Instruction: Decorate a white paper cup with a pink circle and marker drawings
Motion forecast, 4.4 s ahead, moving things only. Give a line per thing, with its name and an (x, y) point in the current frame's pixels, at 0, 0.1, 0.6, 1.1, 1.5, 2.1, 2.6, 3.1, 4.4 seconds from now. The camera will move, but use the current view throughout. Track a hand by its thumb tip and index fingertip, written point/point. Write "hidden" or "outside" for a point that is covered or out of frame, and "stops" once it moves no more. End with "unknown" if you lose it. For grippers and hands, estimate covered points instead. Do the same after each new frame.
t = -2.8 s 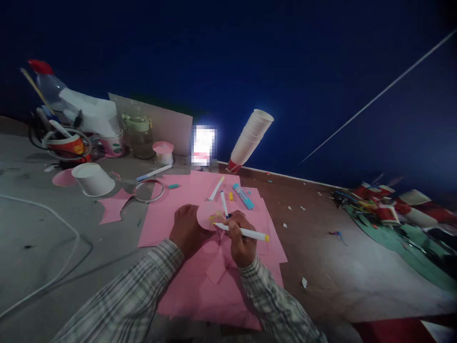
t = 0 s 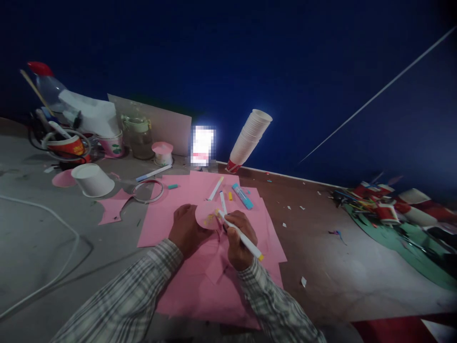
white marker with yellow tip and end: (240, 234) (245, 235) (250, 231) (249, 237) (248, 235) (246, 239) (231, 242) stops
right hand: (233, 228)/(224, 218) (237, 227)/(229, 214) (242, 221)/(232, 211) (239, 223)/(229, 214) (240, 223)/(230, 214) (235, 229)/(224, 219) (219, 233)/(212, 229) (215, 233)/(208, 228) (213, 231)/(207, 228)

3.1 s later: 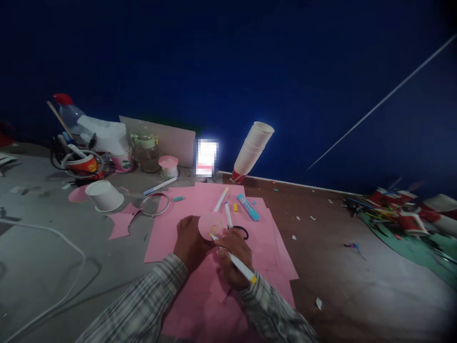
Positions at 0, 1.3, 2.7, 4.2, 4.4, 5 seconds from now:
white marker with yellow tip and end: (235, 259) (234, 259) (242, 236) stops
right hand: (221, 249)/(214, 244) (219, 247)/(212, 244) (231, 229)/(230, 217) (235, 226)/(233, 214) (231, 228)/(230, 215) (228, 229)/(228, 215)

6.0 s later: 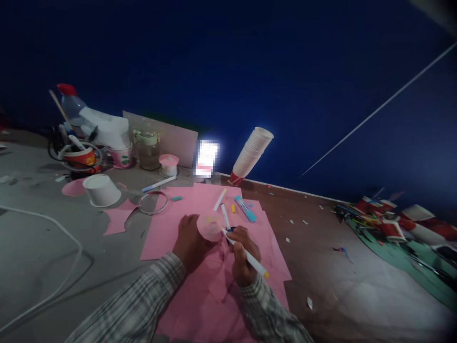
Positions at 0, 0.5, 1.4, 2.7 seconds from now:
white marker with yellow tip and end: (248, 256) (246, 250) hidden (244, 239)

